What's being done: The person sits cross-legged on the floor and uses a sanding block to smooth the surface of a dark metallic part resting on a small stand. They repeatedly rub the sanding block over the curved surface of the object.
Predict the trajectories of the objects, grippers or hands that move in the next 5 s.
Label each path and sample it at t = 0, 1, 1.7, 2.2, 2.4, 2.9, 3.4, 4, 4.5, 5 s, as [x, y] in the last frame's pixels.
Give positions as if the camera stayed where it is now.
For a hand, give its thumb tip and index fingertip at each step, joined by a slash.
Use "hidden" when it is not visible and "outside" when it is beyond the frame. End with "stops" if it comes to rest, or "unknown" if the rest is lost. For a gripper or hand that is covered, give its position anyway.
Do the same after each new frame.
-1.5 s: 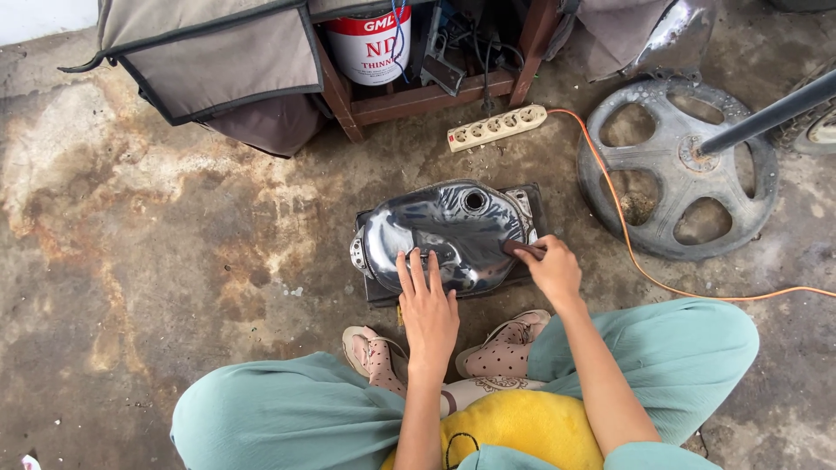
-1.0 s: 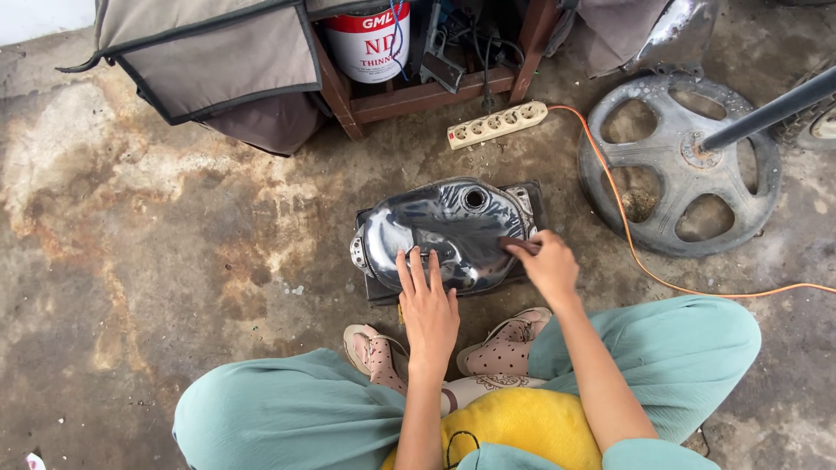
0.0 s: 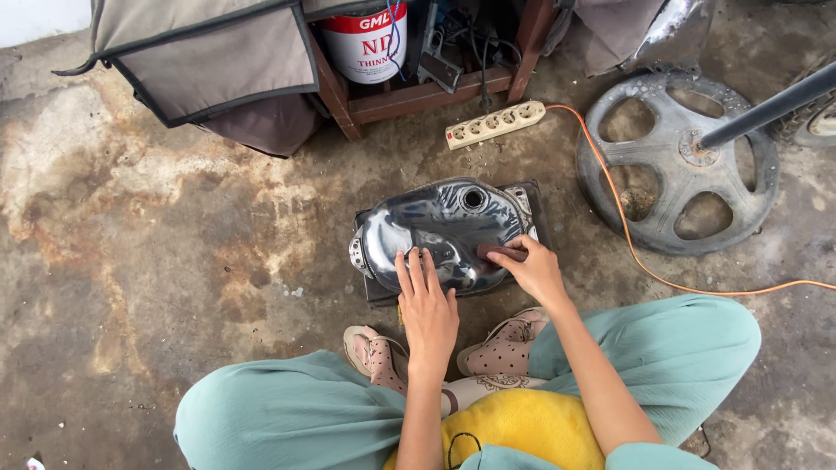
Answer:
dark brown sanding block: [500, 253] [504, 251] [505, 249] [501, 250] [524, 249] [517, 248] [503, 253] [505, 250] [496, 254] [505, 249]
right hand: [492, 256]/[508, 251] [496, 254]/[514, 247] [494, 254]/[511, 248] [493, 255]/[509, 247] [514, 254]/[530, 248] [507, 254]/[524, 248] [496, 257]/[510, 253] [494, 255]/[517, 249] [489, 258]/[508, 252] [497, 254]/[517, 248]

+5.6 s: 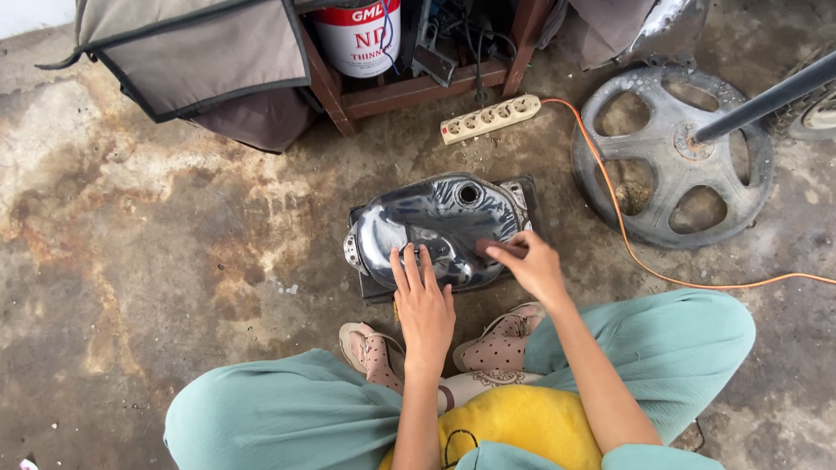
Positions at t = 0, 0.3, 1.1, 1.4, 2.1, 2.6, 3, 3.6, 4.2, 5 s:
dark brown sanding block: [499, 249] [521, 244] [515, 241] [516, 243] [532, 240] [525, 243] [502, 243] stops
right hand: [491, 250]/[512, 245] [516, 250]/[537, 244] [504, 242]/[523, 239] [508, 243]/[526, 242] [525, 241]/[545, 240] [515, 244]/[534, 244] [497, 243]/[515, 239] [501, 239]/[521, 234] [500, 242]/[520, 236] [498, 245]/[516, 240]

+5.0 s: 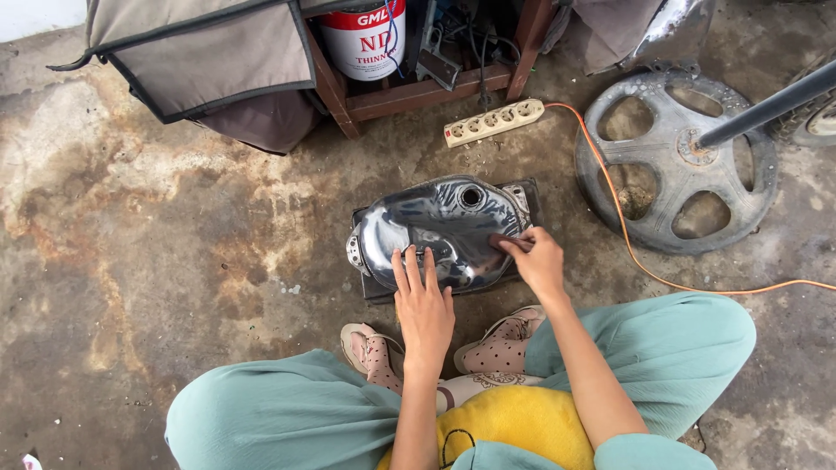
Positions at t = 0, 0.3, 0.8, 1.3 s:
dark brown sanding block: [509, 243] [526, 240] [540, 248] [520, 246]
right hand: [501, 247]/[519, 242] [515, 243]/[536, 238] [531, 247]/[550, 245] [510, 247]/[529, 244]

